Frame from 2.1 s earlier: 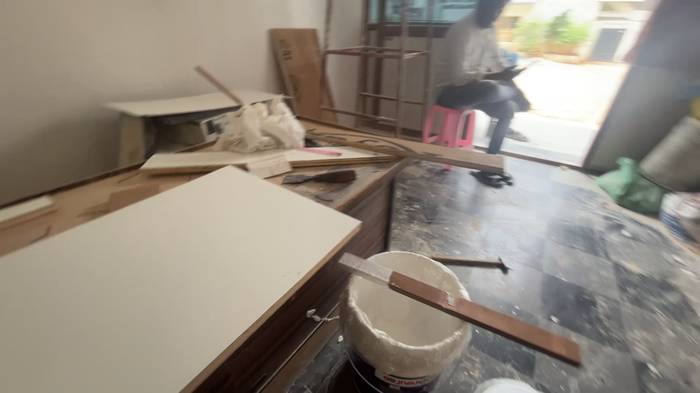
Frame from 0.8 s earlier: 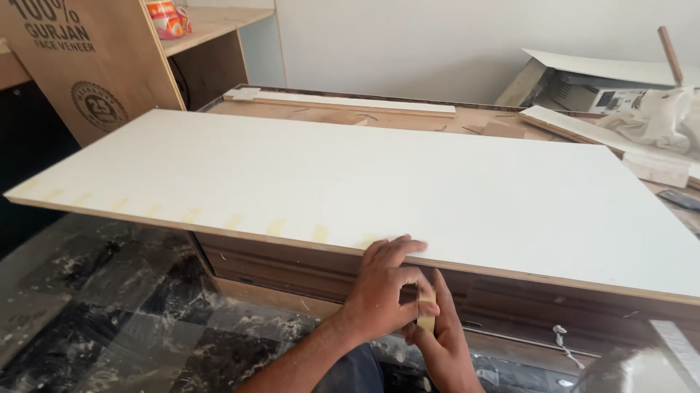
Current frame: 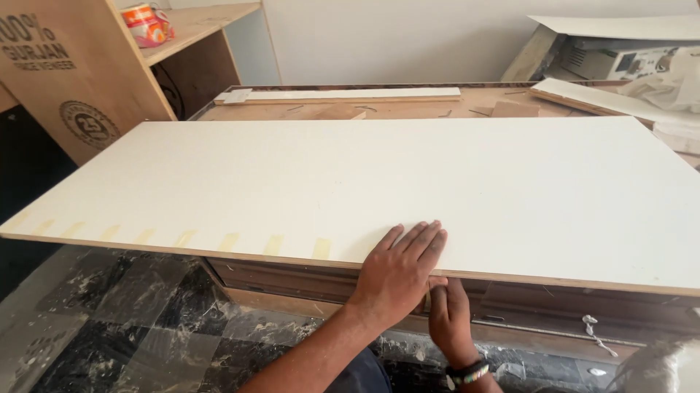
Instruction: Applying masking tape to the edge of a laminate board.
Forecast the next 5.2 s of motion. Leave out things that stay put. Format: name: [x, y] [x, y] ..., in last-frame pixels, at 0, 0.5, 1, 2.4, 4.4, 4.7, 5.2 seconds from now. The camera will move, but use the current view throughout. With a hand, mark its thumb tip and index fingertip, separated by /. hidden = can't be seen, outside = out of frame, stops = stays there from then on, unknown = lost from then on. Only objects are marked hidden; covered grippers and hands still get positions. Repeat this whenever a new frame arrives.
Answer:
roll of masking tape: [428, 299] [447, 321] [465, 340] [566, 358] hidden [602, 348] [632, 369]
left hand: [444, 277]/[440, 236] [440, 266]/[438, 239] [496, 289]/[484, 284] [587, 336]/[566, 317] unknown
right hand: [437, 284]/[429, 290] [460, 314]/[467, 291] [474, 318]/[458, 304] [562, 343]/[561, 289] unknown

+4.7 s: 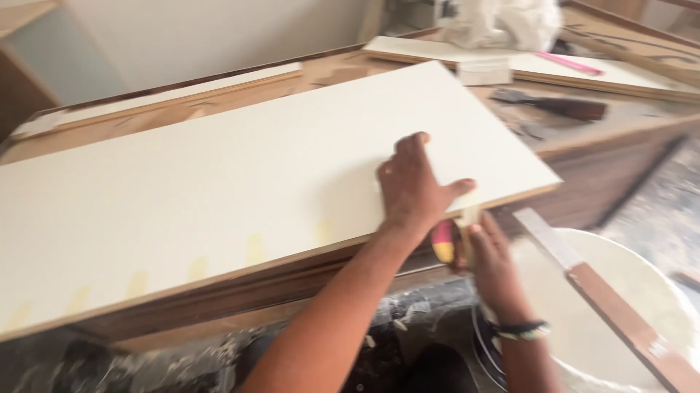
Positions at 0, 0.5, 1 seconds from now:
roll of masking tape: [451, 242] [468, 251] [488, 261]
left hand: [474, 188]/[441, 154] [462, 227]/[473, 188] [494, 260]/[477, 225]
right hand: [476, 227]/[460, 222] [452, 237]/[439, 226] [477, 277]/[499, 227]

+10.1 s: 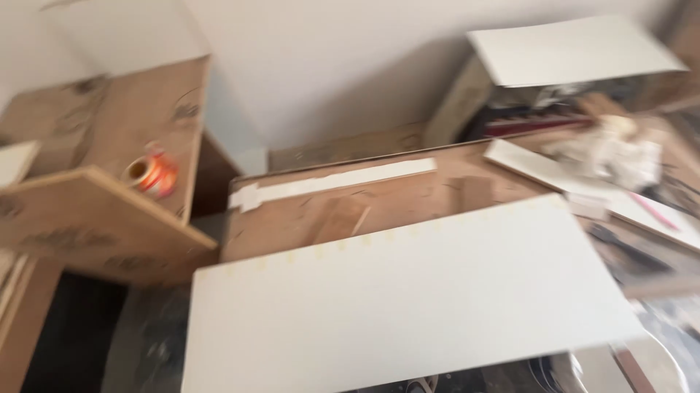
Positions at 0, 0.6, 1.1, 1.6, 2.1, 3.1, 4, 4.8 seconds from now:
large white laminate board: hidden [409, 315] [383, 319] [377, 297] [328, 301] stops

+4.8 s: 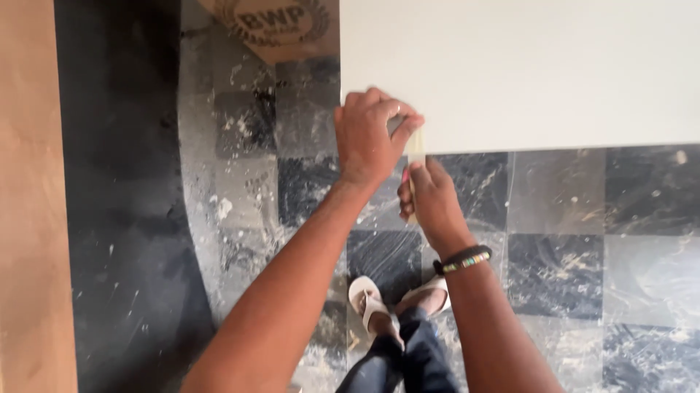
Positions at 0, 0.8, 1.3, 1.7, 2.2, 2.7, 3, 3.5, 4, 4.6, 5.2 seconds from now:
roll of masking tape: [410, 196] [373, 204] [424, 227] [422, 214] [423, 214] [423, 214] [442, 206] [485, 188] [472, 191] [456, 204] [444, 212]
left hand: [423, 120]/[411, 113] [385, 145]/[396, 113] [434, 235]/[418, 211] [441, 153]/[426, 145] [453, 169]/[459, 117] [445, 143]/[455, 111] [418, 162]/[449, 123] [493, 185]/[478, 176] [493, 153]/[479, 154] [486, 169]/[490, 135] [479, 157]/[487, 114]
right hand: [416, 166]/[406, 173] [388, 172]/[379, 181] [424, 259]/[435, 195] [431, 187]/[414, 190] [448, 172]/[446, 148] [437, 184]/[430, 186] [463, 181]/[446, 166] [474, 214]/[497, 155] [477, 201]/[485, 160] [477, 176]/[469, 164] [445, 201]/[446, 203]

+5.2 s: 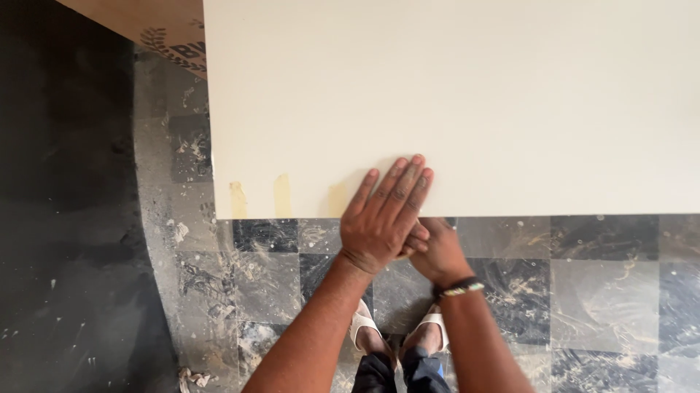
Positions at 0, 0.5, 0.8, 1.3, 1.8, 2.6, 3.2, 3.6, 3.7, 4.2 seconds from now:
roll of masking tape: [407, 247] [475, 247] [479, 254] [439, 235] [425, 245] [523, 253] [499, 260] [485, 264] [482, 265] [569, 288]
left hand: [426, 207]/[429, 169] [490, 253]/[473, 216] [499, 225]/[485, 221] [458, 197]/[455, 161] [453, 194]/[466, 163] [550, 191]/[541, 191] [513, 219]/[527, 171] [514, 209]/[525, 167] [509, 194]/[527, 160] [596, 287]/[579, 266]
right hand: [407, 236]/[409, 237] [467, 271]/[491, 217] [479, 249]/[471, 222] [445, 210]/[432, 202] [448, 206]/[441, 221] [536, 225]/[510, 230] [501, 225]/[494, 217] [487, 227]/[480, 230] [504, 235]/[493, 244] [564, 312]/[574, 251]

